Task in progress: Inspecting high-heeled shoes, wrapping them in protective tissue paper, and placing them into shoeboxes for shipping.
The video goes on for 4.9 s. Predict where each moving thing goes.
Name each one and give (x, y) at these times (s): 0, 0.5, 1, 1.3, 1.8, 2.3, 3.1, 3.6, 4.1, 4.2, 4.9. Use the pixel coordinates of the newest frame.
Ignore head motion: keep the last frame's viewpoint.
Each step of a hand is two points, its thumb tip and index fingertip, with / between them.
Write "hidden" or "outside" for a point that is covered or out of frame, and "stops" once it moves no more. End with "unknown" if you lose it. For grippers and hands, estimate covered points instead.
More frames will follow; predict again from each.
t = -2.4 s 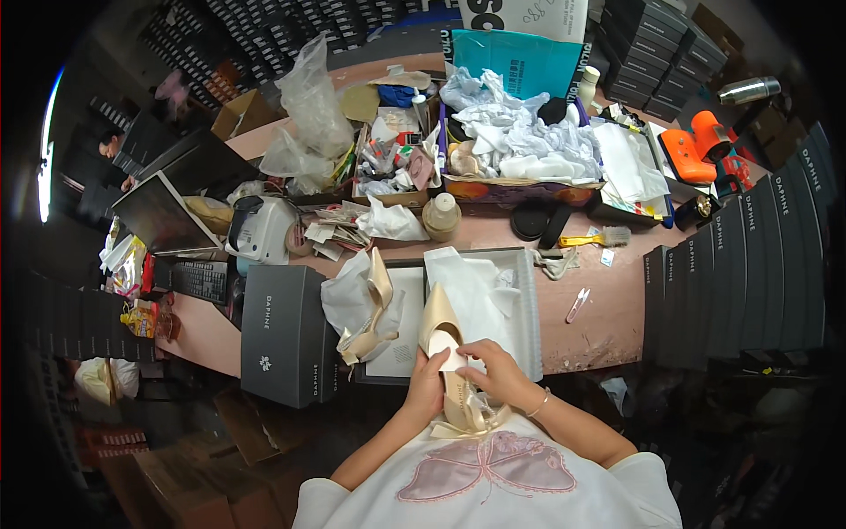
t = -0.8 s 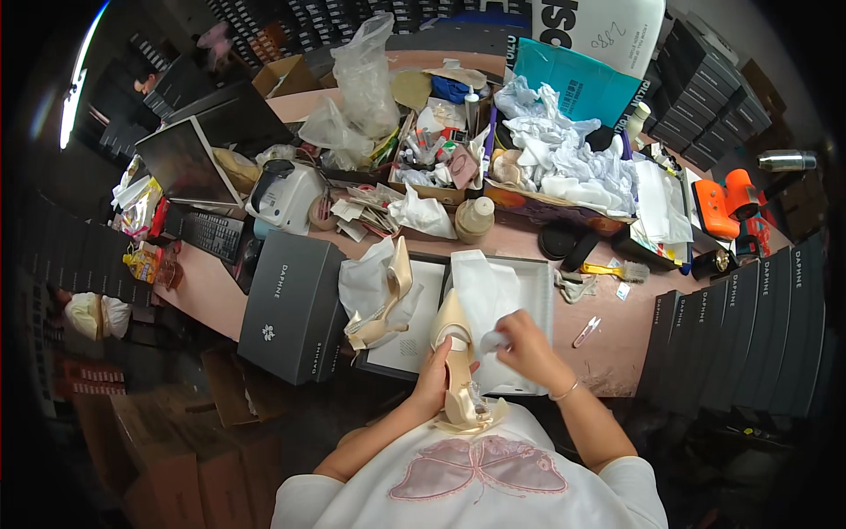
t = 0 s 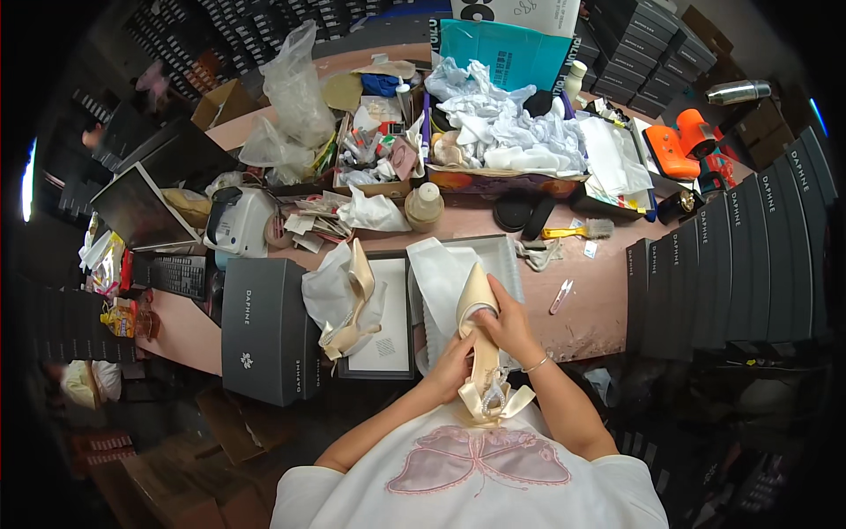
cream satin high-heeled shoe: (482, 341) (465, 318) (469, 315) (469, 313) (474, 271) (466, 300) (566, 295) (572, 305) stops
cream satin high-heeled shoe: (354, 304) (351, 300) (374, 300) (387, 293) (394, 275) (414, 303) (429, 325) (463, 329) (457, 353) (460, 359) (481, 376)
small crumpled tissue wad: (480, 312) (462, 298) (467, 298) (467, 297) hidden hidden hidden hidden hidden hidden hidden
left hand: (464, 331)/(481, 331) (355, 344)/(356, 341) (362, 333)/(373, 315) (386, 316)/(398, 297) (403, 318)/(407, 302) (413, 331)/(422, 326) (416, 305)/(441, 309) (455, 335)/(468, 335) (403, 341)/(421, 342) (399, 344)/(418, 346) (413, 395)/(443, 381)
right hand: (477, 314)/(491, 275) (491, 318)/(475, 299) (474, 335)/(462, 323) (474, 333)/(462, 319) (475, 308)/(467, 298) (467, 323)/(455, 317) (565, 294)/(556, 284) (504, 296)/(506, 262) (477, 323)/(481, 291) (484, 330)/(486, 299) (519, 377)/(523, 321)

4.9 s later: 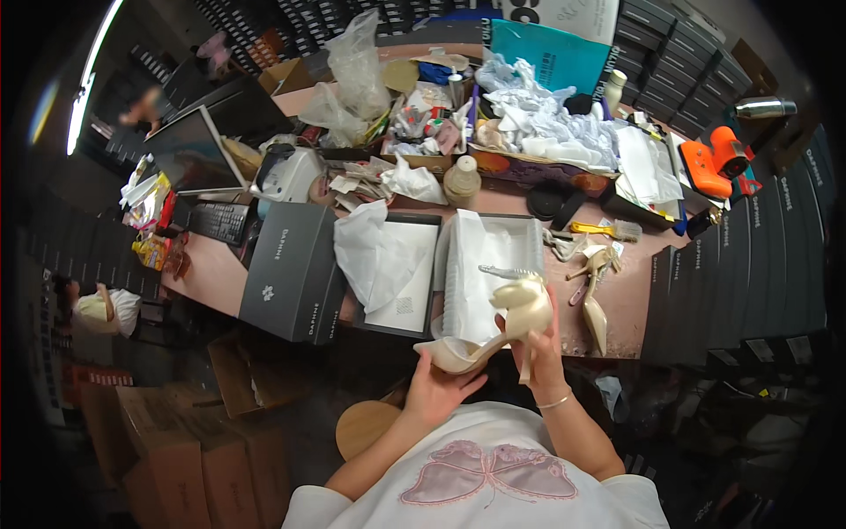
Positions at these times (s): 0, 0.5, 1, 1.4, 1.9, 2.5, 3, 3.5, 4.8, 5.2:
cream satin high-heeled shoe: (592, 296) (592, 296) (592, 296) (592, 296) (592, 296) (592, 296) (592, 296) (592, 296) (512, 270) (482, 315)
cream satin high-heeled shoe: (494, 333) (442, 342) (494, 297) (443, 304) (462, 306) (474, 271) (487, 280) (545, 328) hidden (481, 247)
white tissue shoe bag: (377, 257) (377, 257) (387, 251) (394, 223) (415, 286) (458, 244) (477, 262) (556, 321) hidden (482, 248)
white tissue shoe bag: (478, 259) (478, 259) (478, 259) (478, 259) (478, 259) (478, 259) (478, 259) (478, 259) (466, 276) (421, 264)
left hand: (425, 347)/(457, 344) (423, 303)/(437, 303) (378, 227)/(371, 224) (392, 270)/(380, 265) (400, 276)/(406, 258) (457, 314)/(471, 286) (436, 310)/(437, 285) (495, 338)/(499, 296) (519, 304)/(517, 291) (467, 328)/(470, 312)
right hand: (531, 336)/(543, 288) (472, 399)/(473, 340) (495, 361)/(486, 310) (471, 309)/(438, 297) (496, 300)/(448, 302) (454, 291)/(450, 274) (455, 295)/(449, 269) (557, 315)/(547, 305) (535, 315)/(534, 295) (494, 327)/(482, 306)

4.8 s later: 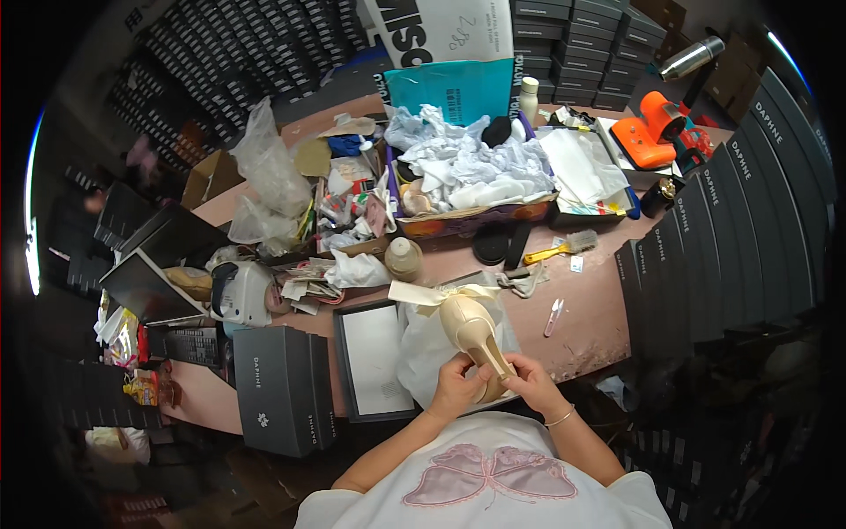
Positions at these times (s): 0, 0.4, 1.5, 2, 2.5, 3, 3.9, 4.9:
cream satin high-heeled shoe: (473, 337) (456, 393) (455, 362) (477, 363) (477, 337) (440, 354) (561, 312) (563, 318)
white tissue shoe bag: (434, 352) (385, 357) (362, 362) (403, 344) (451, 336) (443, 334) (561, 312) (563, 318)
white ribbed foam liner sheet: (501, 324) (501, 324) (501, 324) (501, 324) (501, 324) (501, 324) (501, 324) (443, 353)
left hand: (489, 371)/(485, 356) (449, 408)/(447, 393) (386, 387)/(388, 359) (431, 389)/(439, 362) (493, 414)/(511, 397) (425, 383)/(407, 353) (428, 414)/(436, 420) (476, 409)/(472, 395)
right hand: (508, 376)/(502, 355) (471, 406)/(455, 385) (521, 338)/(480, 340) (499, 364)/(476, 349) (475, 361)/(466, 340) (446, 428)/(433, 398) (532, 336)/(532, 299) (469, 376)/(467, 366)

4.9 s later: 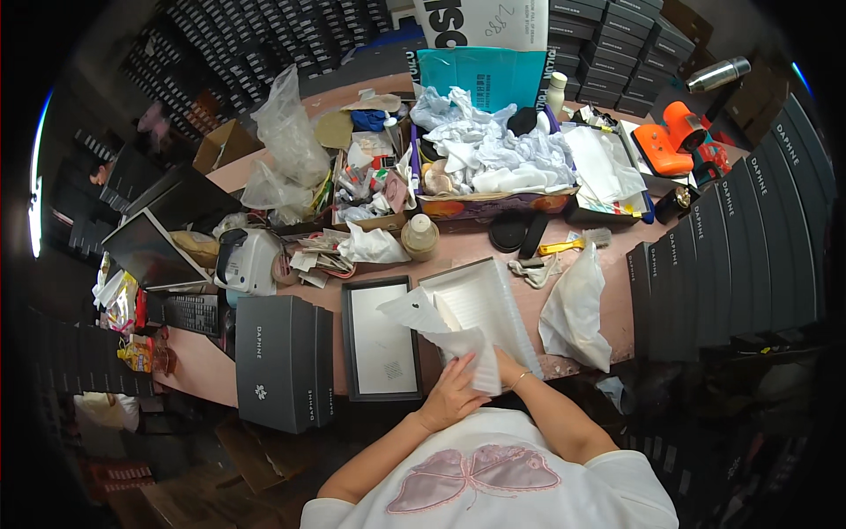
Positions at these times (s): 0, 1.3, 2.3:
cream satin high-heeled shoe: (575, 309) (543, 355) (456, 318)
white tissue shoe bag: (575, 309) (547, 359) (460, 321)
white ribbed foam liner sheet: (457, 333) (483, 325) (509, 305)
left hand: (481, 394)/(478, 381) (489, 334)/(492, 286) (498, 349)/(476, 319)
right hand: (474, 362)/(472, 351) (579, 387)/(565, 350) (513, 353)/(515, 348)

